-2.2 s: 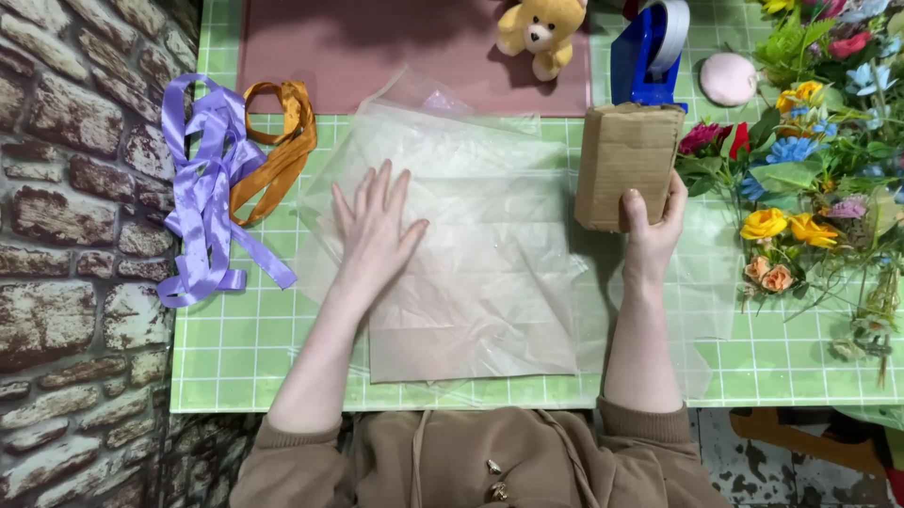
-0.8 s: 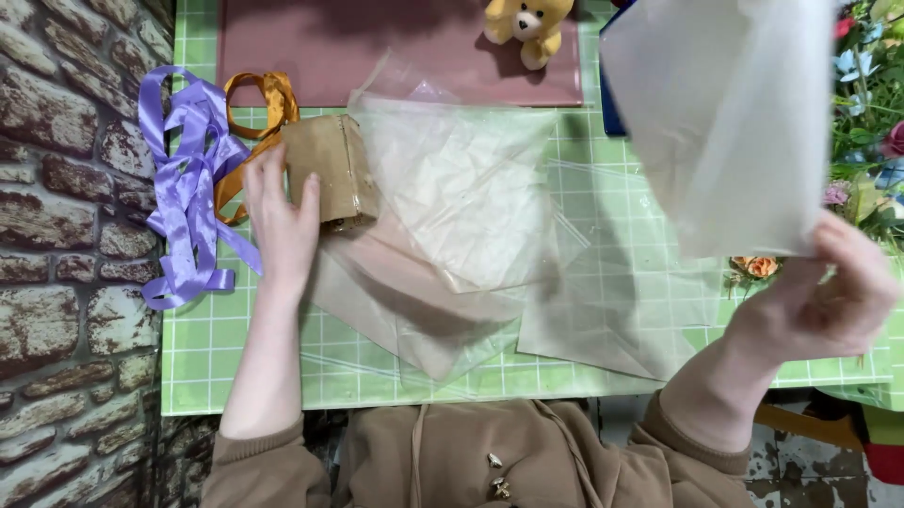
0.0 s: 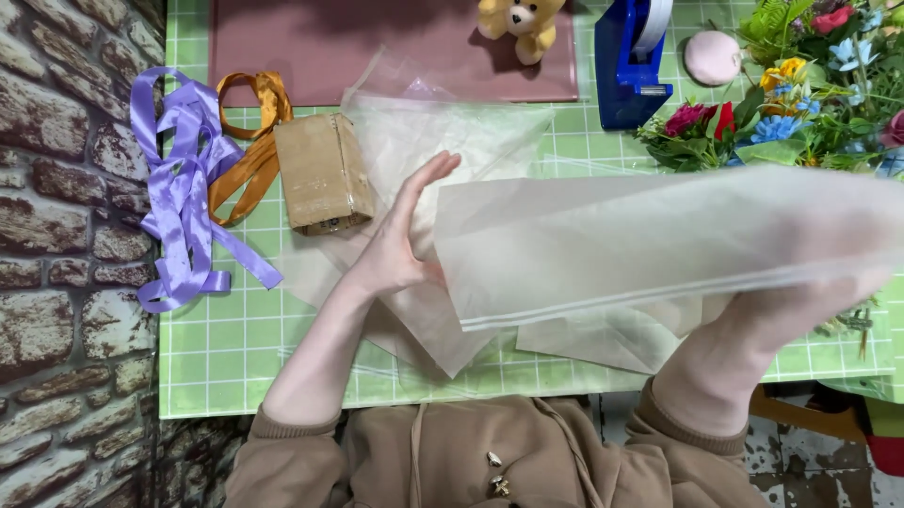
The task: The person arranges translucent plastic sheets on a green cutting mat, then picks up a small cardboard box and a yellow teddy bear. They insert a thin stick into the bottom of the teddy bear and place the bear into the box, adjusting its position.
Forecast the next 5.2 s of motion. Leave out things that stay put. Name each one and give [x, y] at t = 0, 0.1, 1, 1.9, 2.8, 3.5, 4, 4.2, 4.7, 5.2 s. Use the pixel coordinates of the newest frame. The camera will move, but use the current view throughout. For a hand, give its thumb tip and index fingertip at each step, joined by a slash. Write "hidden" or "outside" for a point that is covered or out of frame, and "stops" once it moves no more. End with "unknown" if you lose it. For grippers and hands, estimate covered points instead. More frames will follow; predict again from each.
frosted translucent zip bag: [657, 243] [637, 213] [532, 151] [463, 123] [477, 147] [499, 150] [506, 150] [509, 157] [508, 160] [492, 161]
clear plastic sheet: [607, 325] [607, 325] [607, 325] [607, 325] [607, 325] [607, 325] [607, 325] [607, 325] [607, 325] [622, 257]
left hand: [465, 294]/[444, 152] [483, 287]/[466, 157] [423, 164]/[431, 171] [437, 206]/[450, 196] [481, 226]/[434, 166] [535, 307]/[539, 250] [537, 317]/[540, 261] [542, 315]/[546, 261] [497, 246]/[500, 244] [504, 252]/[491, 244]
right hand: [721, 226]/[745, 211] [734, 170]/[765, 154] [611, 192]/[611, 180] [524, 240]/[521, 213] [531, 225]/[539, 225] [547, 215]/[546, 220] [660, 177]/[658, 174] [556, 197]/[551, 193] [539, 210]/[535, 217] [653, 185]/[677, 178]

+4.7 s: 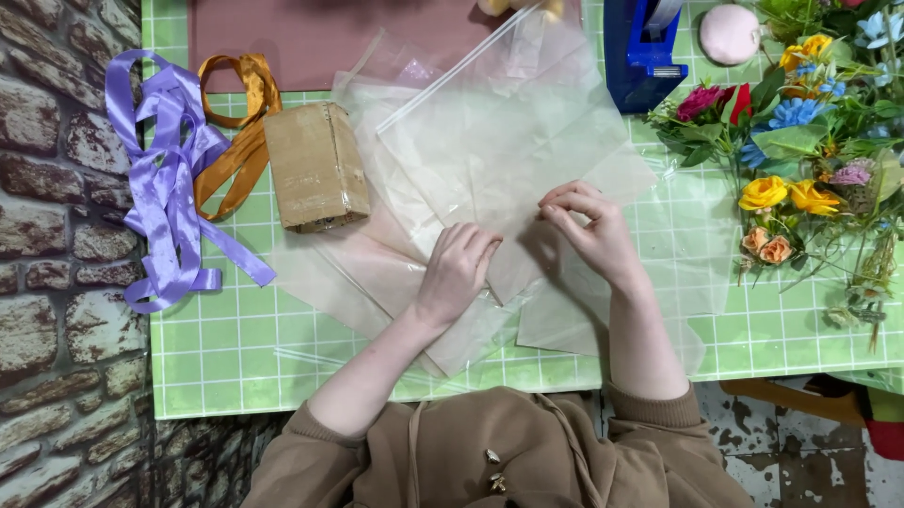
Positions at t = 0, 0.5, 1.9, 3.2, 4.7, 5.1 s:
frosted translucent zip bag: [511, 152] [494, 153] [500, 155] [500, 155] [500, 155] [491, 154]
clear plastic sheet: [636, 265] [630, 257] [645, 258] [690, 284] [663, 281] [656, 291]
left hand: [500, 244]/[502, 241] [506, 248]/[493, 240] [581, 318]/[594, 264] [650, 299]/[655, 240] [598, 242]/[620, 236] [559, 198]/[567, 179]
right hand: [544, 206]/[539, 214] [663, 175]/[688, 167] [833, 170]/[816, 179] [668, 243]/[663, 234] [712, 227]/[706, 226] [616, 180]/[651, 153]

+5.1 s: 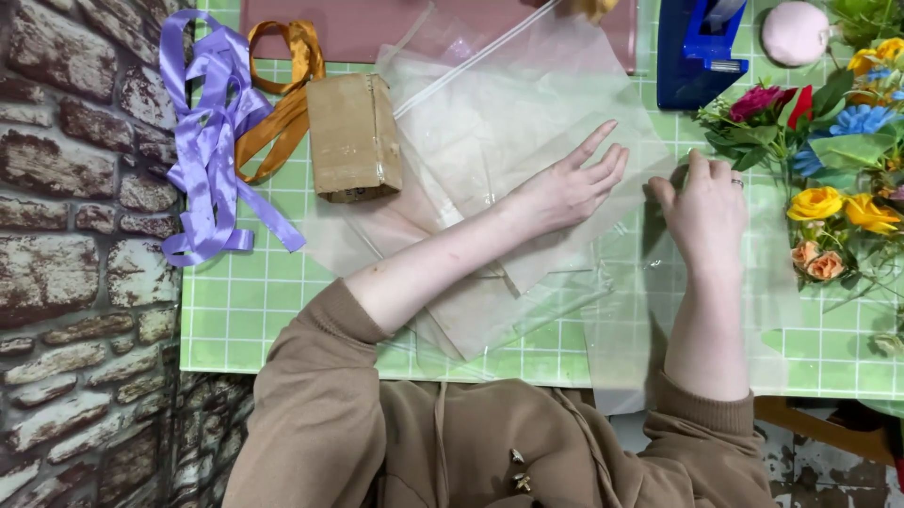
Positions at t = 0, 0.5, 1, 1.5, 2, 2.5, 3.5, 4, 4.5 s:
frosted translucent zip bag: [530, 141] [551, 145] [524, 158] [520, 175] [532, 194] [528, 192] [558, 138] [536, 198] [574, 191]
left hand: [594, 192]/[604, 174] [590, 189]/[602, 130] [588, 208]/[587, 151] [592, 240]/[593, 191] [592, 258]/[597, 212] [585, 258]/[595, 214] [454, 182]/[460, 173] [471, 217]/[464, 176] [498, 205]/[506, 153]
right hand: [654, 180]/[694, 155] [692, 151]/[702, 156] [620, 177]/[641, 137] [612, 214]/[575, 178] [570, 211]/[562, 173] [544, 238]/[564, 162] [669, 178]/[666, 173] [639, 170]/[725, 133] [494, 248]/[499, 193]

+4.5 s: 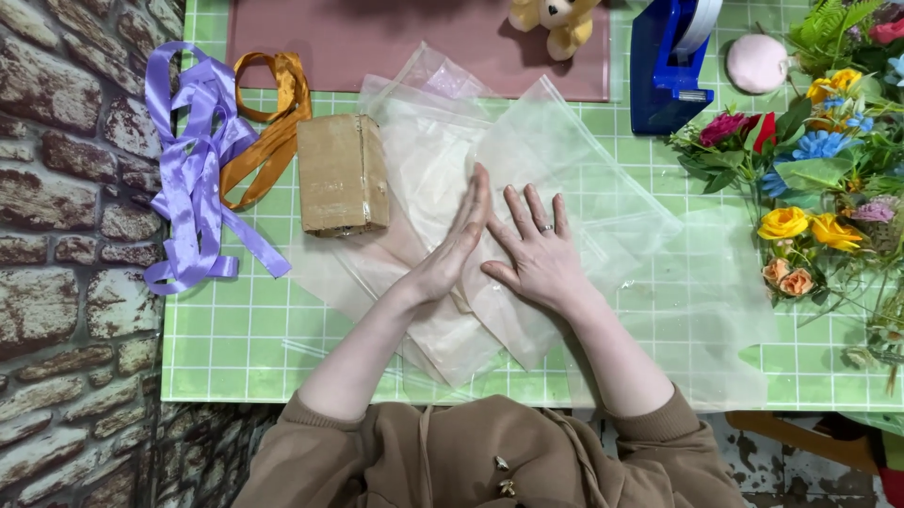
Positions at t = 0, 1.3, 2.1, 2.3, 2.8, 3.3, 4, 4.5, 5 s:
frosted translucent zip bag: [554, 212] [531, 215] [524, 202] [524, 200] [524, 199] [527, 218] stops
left hand: [480, 226]/[487, 176] [530, 263]/[508, 189] [518, 222]/[489, 169] [513, 214]/[493, 167] [500, 210]/[481, 167] [514, 222]/[499, 176] [522, 226]/[518, 175] [526, 231]/[514, 178] [529, 237]/[515, 178]
right hand: [479, 267]/[483, 213] [632, 202]/[643, 211] [538, 219]/[527, 202] [521, 217]/[514, 175] [515, 221]/[517, 175] [509, 238]/[519, 183] [508, 243]/[529, 179] [510, 250]/[533, 178] [599, 170]/[603, 141]

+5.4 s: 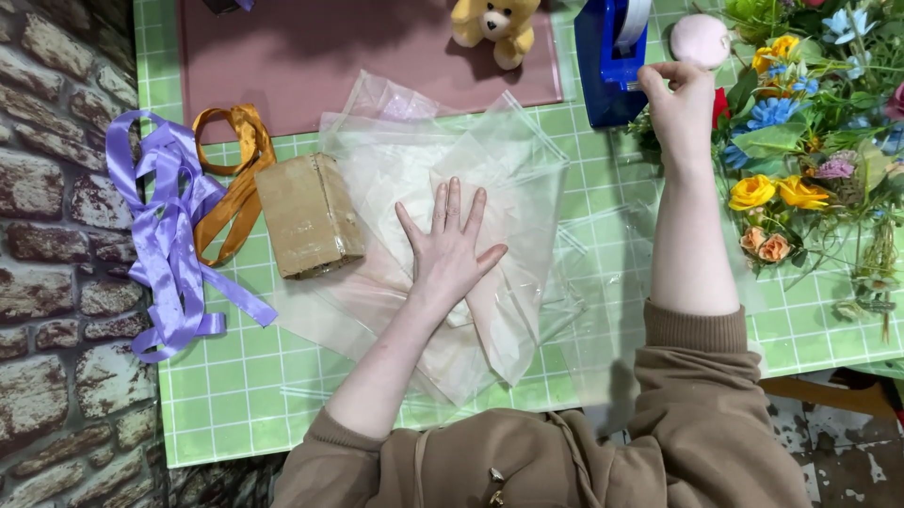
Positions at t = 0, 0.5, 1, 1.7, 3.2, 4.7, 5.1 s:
left hand: [505, 244]/[481, 189] [505, 245]/[481, 189] [504, 245]/[481, 188] [505, 246]/[482, 192] [506, 244]/[476, 193] [507, 246]/[471, 204] [508, 245]/[475, 207]
right hand: [642, 71]/[637, 73] [632, 64]/[638, 69] [653, 74]/[649, 85] [630, 124]/[633, 125] [495, 190]/[495, 189] [481, 203]/[490, 193] [481, 203]/[490, 194]

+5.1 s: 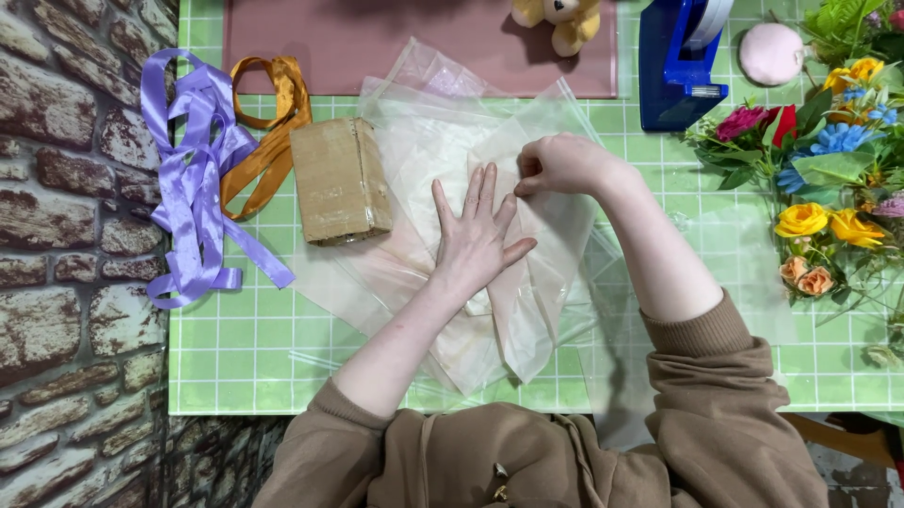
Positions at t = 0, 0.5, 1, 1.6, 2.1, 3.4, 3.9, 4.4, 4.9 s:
small brown cardboard box: [342, 181] [342, 181] [342, 181] [342, 181] [342, 181] [340, 175] [424, 153] [526, 194] [544, 207]
frosted translucent zip bag: [537, 223] [537, 223] [540, 224] [542, 226] [549, 179] [635, 207] [623, 194] stops
left hand: [539, 241]/[510, 197] [538, 241]/[510, 199] [538, 240]/[509, 198] [537, 240]/[508, 197] [488, 199]/[449, 159] [372, 175]/[276, 144] [464, 196]/[345, 152] [537, 232]/[442, 146] [485, 172]/[490, 179]
right hand: [517, 194]/[528, 185] [525, 187]/[531, 180] [548, 173]/[565, 161] [580, 198]/[596, 200] [620, 177]/[627, 175] [640, 209]/[672, 172] [675, 183]/[706, 159] [557, 304]/[564, 198] [554, 275]/[579, 181]

